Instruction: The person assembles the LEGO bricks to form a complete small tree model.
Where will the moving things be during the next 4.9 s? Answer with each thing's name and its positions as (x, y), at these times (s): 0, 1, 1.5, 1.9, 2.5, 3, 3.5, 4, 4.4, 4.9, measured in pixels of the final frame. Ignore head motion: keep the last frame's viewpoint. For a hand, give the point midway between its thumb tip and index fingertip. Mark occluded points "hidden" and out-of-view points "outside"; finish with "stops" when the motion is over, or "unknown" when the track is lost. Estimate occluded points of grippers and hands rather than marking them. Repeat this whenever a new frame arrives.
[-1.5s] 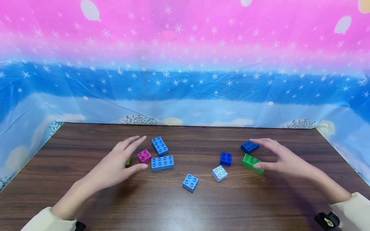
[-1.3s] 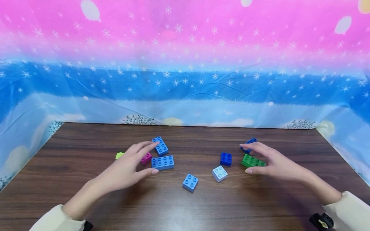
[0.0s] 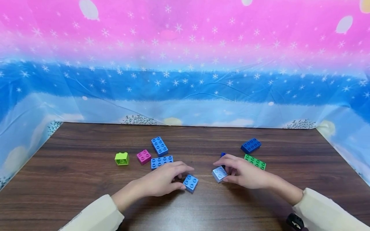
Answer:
pale blue 2x2 brick: (220, 174) (219, 173) (219, 174) (214, 171) (204, 174) (198, 175) stops
right hand: (213, 169) (214, 170) (214, 171) (209, 169) (200, 171) (195, 172) (193, 174) stops

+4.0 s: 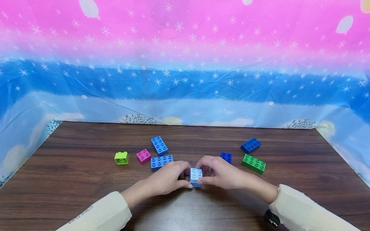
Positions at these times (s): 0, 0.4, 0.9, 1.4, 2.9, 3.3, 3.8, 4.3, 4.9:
right hand: (193, 173) (192, 173) (192, 173) (193, 173) (193, 175) (197, 174) (209, 160) (218, 153) (220, 155)

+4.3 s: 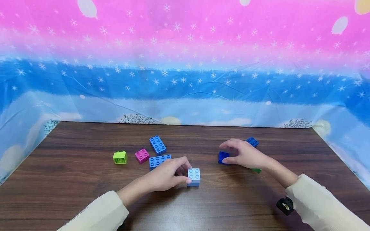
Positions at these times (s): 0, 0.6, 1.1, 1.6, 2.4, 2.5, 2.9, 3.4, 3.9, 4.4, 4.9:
dark blue 2x2 brick: (223, 157) (223, 157) (224, 157) (224, 158) (221, 157) (219, 158) (212, 165) (202, 169) (196, 171) stops
right hand: (216, 152) (218, 154) (218, 155) (218, 155) (216, 155) (214, 156) (207, 162) (198, 167) (192, 169) stops

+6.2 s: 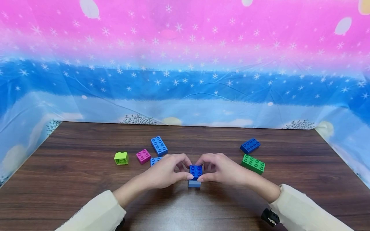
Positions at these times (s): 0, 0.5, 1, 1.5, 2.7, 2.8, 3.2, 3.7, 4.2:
right hand: (193, 171) (193, 170) (193, 171) (193, 171) (231, 159) (234, 158) (240, 158) stops

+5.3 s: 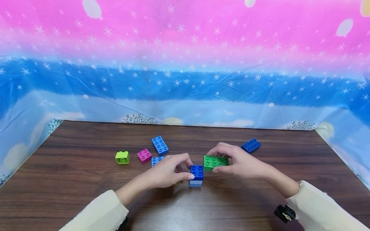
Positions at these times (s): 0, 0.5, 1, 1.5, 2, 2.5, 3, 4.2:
green 2x4 brick: (216, 163) (210, 167) stops
left hand: (189, 169) (189, 170) (189, 170) (189, 170) (189, 170) (189, 169) (188, 169) (166, 159)
right hand: (206, 161) (200, 165) stops

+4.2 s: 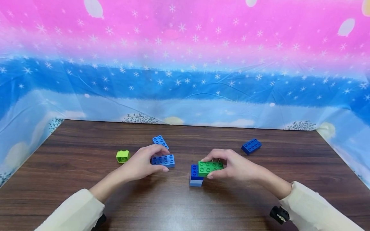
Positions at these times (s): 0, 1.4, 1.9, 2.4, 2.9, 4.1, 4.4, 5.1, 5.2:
medium blue 2x4 brick: (164, 161) (164, 163) (165, 164) (166, 164) (166, 164) (167, 165) (170, 163) (179, 163) (180, 163)
left hand: (166, 159) (165, 160) (165, 160) (165, 162) (165, 163) (167, 162) (170, 160) (178, 161) (179, 161)

